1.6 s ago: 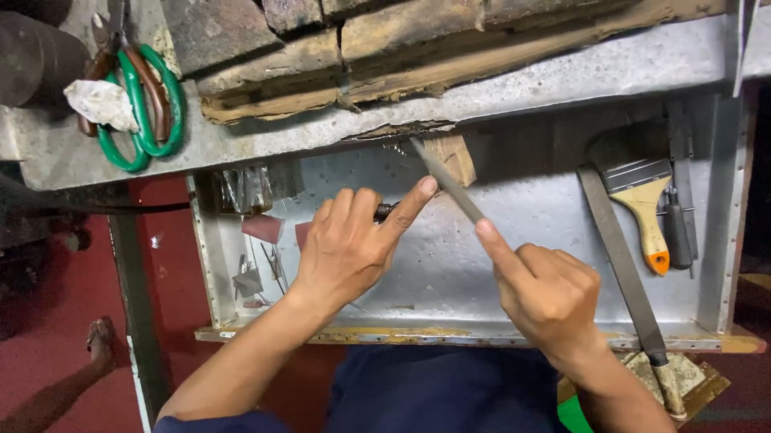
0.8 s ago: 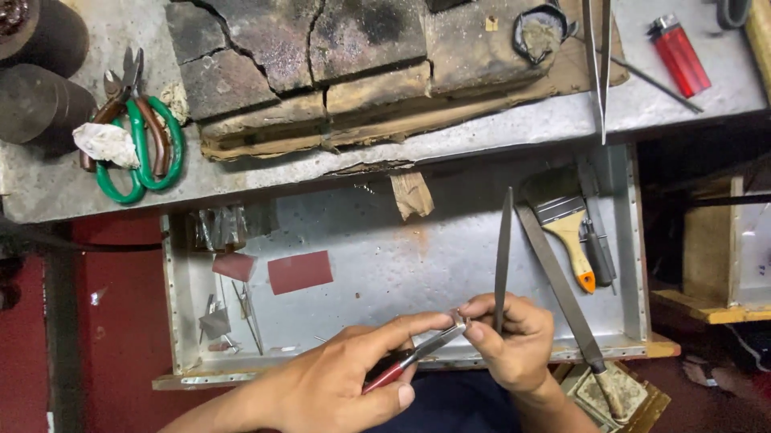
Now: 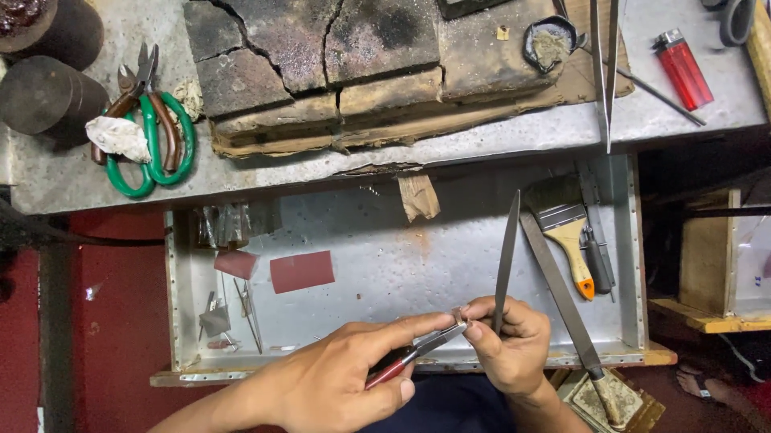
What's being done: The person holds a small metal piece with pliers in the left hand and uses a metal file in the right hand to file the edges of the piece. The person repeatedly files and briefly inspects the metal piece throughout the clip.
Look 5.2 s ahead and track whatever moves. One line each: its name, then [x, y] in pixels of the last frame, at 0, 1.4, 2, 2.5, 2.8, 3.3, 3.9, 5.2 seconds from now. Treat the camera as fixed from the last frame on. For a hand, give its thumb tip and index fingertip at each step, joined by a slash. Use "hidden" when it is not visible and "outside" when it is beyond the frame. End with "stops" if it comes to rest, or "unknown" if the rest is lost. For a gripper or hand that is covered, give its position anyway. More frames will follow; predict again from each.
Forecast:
pointed metal file: [506, 267] [503, 280] [507, 269] [515, 266] [465, 240] [497, 272] [494, 264] [495, 256]
red-handled pliers: [407, 357] [406, 346] [411, 351] [404, 364] [406, 380] [409, 363] stops
small metal piece: [461, 318] [461, 314] [461, 313] [462, 322] [470, 342] [462, 328] [459, 322] [460, 317]
left hand: [406, 381]/[455, 316] [392, 369]/[452, 307] [400, 378]/[454, 307] [401, 383]/[458, 320] [396, 397]/[466, 343] [397, 387]/[457, 321] [397, 383]/[452, 316] [403, 385]/[455, 310]
right hand: [467, 324]/[466, 314] [463, 325]/[466, 311] [465, 322]/[468, 311] [489, 336]/[473, 310] [468, 297]/[460, 297] [473, 337]/[467, 330] [471, 330]/[463, 323] [472, 324]/[465, 318]

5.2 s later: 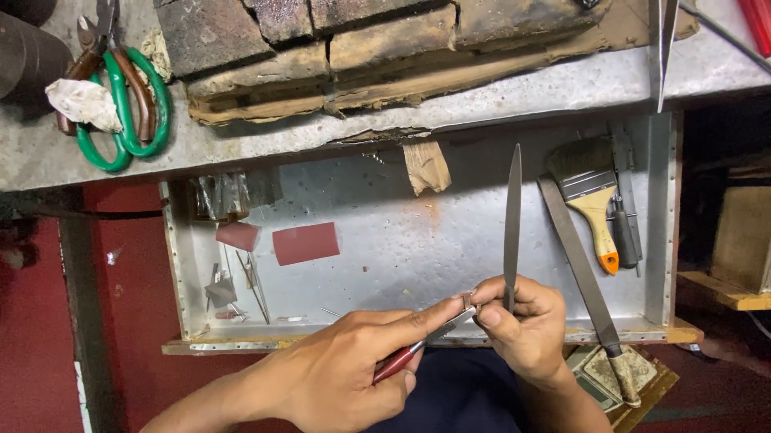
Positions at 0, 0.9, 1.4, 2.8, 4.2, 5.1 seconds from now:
pointed metal file: [512, 235] [475, 229] [471, 244] [482, 242] [444, 212] [436, 205]
red-handled pliers: [413, 349] [382, 224] [382, 217] stops
small metal piece: [470, 303] [424, 195] [425, 195] [429, 193] hidden hidden
left hand: [406, 377]/[464, 299] [390, 244]/[416, 210] [380, 236]/[420, 208] [390, 217]/[426, 203] [383, 227]/[424, 203] [386, 226]/[424, 203]
right hand: [483, 309]/[476, 301] [492, 283]/[502, 254] [489, 282]/[489, 260] [505, 277]/[502, 253] [475, 248]/[468, 229] [471, 243]/[460, 220]

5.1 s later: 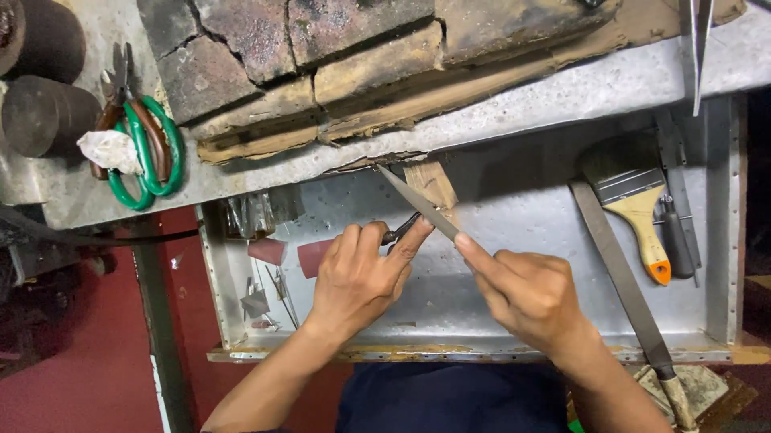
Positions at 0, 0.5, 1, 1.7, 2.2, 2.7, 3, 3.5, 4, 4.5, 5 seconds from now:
pointed metal file: [441, 223] [441, 226] [448, 237] [478, 260] [450, 233] [447, 231] [492, 224] [533, 278] [520, 281] [504, 287] [528, 316]
red-handled pliers: [389, 237] [388, 237] [388, 238] [389, 238] [389, 237] [389, 237] [403, 276] [430, 370] [434, 374] [427, 370] [433, 381]
small metal piece: hidden [434, 210] [434, 211] [434, 212] [435, 211] [435, 208] [453, 241] [486, 322] [492, 331] [491, 334] [503, 344]
left hand: [393, 244]/[426, 223] [392, 242]/[426, 220] [392, 241]/[424, 217] [399, 239]/[425, 225] [398, 240]/[427, 220] [392, 240]/[427, 221] [416, 299]/[441, 250] [434, 399]/[466, 306] [419, 404]/[477, 322] [419, 401]/[471, 329] [432, 389]/[472, 341]
right hand: [483, 260]/[465, 239] [483, 262]/[468, 243] [484, 269]/[475, 253] [515, 292]/[505, 277] [486, 267]/[474, 249] [488, 264]/[473, 246] [490, 275]/[511, 231] [492, 343]/[508, 304] [501, 339]/[499, 320] [504, 345]/[499, 314] [494, 346]/[508, 324]

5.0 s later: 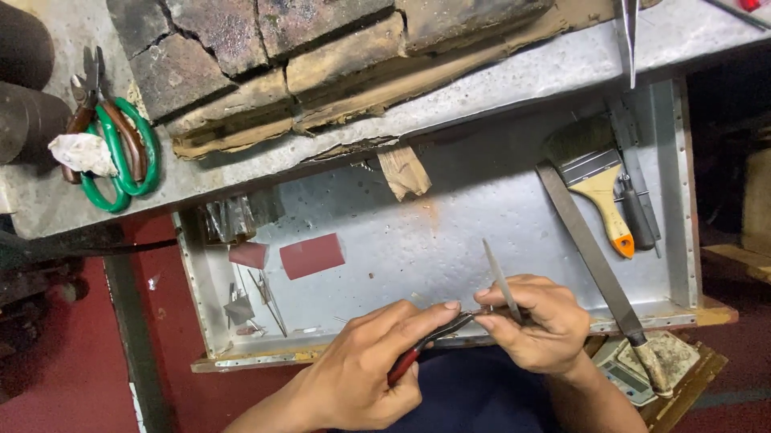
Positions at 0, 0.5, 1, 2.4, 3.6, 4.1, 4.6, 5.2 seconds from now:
pointed metal file: [504, 286] [490, 262] [486, 235] [443, 225] [456, 241] [428, 208] [441, 222] [429, 207]
red-handled pliers: [417, 348] [409, 344] [364, 224] stops
small metal piece: [481, 312] [467, 301] [405, 195] hidden hidden hidden hidden hidden
left hand: [417, 358]/[451, 305] [399, 371]/[449, 302] [363, 233]/[391, 199] [349, 219]/[391, 194] [367, 217]/[393, 196] [354, 217]/[392, 195] [350, 220]/[394, 194] [361, 218]/[394, 195]
right hand: [474, 317]/[485, 295] [467, 308]/[475, 284] [505, 278]/[509, 255] [481, 257]/[458, 247] [489, 271]/[471, 261] [480, 239]/[446, 230] [483, 252]/[457, 243] [478, 239]/[446, 231]

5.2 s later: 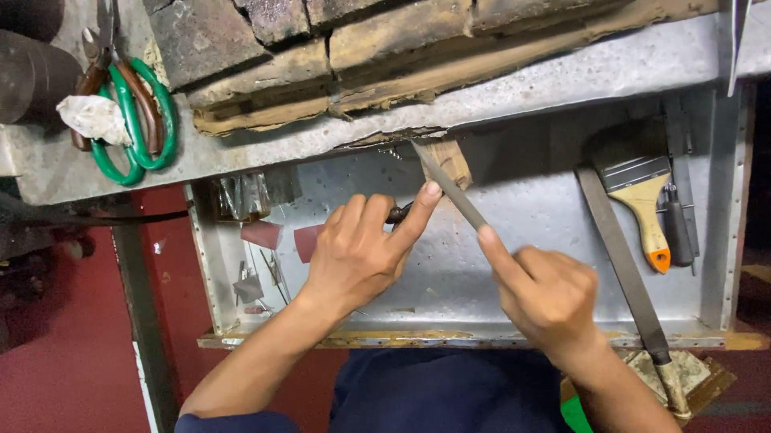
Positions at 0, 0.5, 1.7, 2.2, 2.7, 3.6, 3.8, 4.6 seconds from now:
pointed metal file: [465, 206] [498, 246] [504, 253] [476, 219] [544, 216] [519, 240] [496, 254] [499, 258]
red-handled pliers: [395, 214] [394, 216] [394, 215] [394, 214] [417, 287] [430, 330] [429, 324] [430, 296]
small metal piece: hidden [444, 187] [448, 188] [464, 211] [484, 240] [483, 322] [476, 330] [474, 332]
left hand: [391, 211]/[433, 191] [391, 216]/[433, 191] [391, 215]/[432, 191] [392, 211]/[432, 190] [424, 305]/[453, 245] [475, 341]/[452, 307] [462, 331]/[450, 299] [470, 323]/[455, 275]
right hand: [515, 245]/[483, 233] [541, 285]/[519, 272] [542, 290]/[523, 278] [522, 253]/[493, 242] [530, 271]/[532, 258] [499, 318]/[493, 327] [484, 336]/[485, 339] [482, 333]/[480, 340]

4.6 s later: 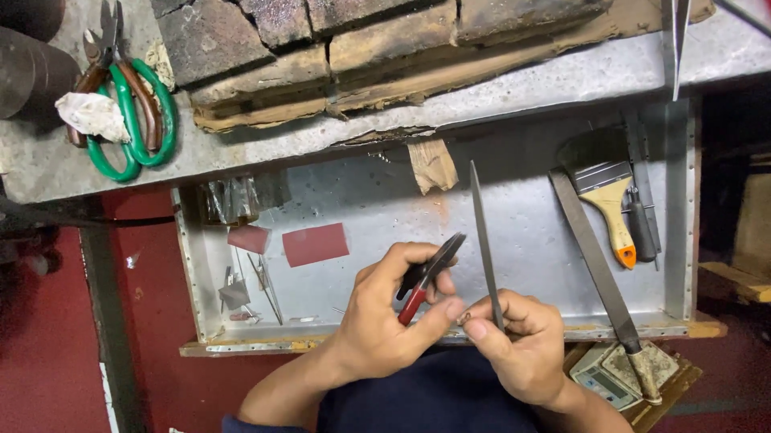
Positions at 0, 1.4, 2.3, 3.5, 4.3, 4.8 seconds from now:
pointed metal file: [484, 250] [487, 240] [508, 271] [525, 253] [540, 234] [536, 234]
red-handled pliers: [423, 283] [417, 308] [425, 309] [426, 314] [412, 310] [422, 314]
small metal piece: [464, 318] [460, 306] [462, 307] [469, 310] [482, 289] [481, 287]
left hand: [461, 305]/[446, 262] [453, 315]/[438, 290] [458, 312]/[446, 289] [459, 315]/[443, 286] [406, 328]/[441, 282] [407, 337]/[452, 291]
right hand: [471, 321]/[469, 328] [470, 312]/[463, 313] [467, 320]/[477, 311] [483, 307]/[481, 303] [496, 288]/[492, 277] [494, 288]/[494, 275]

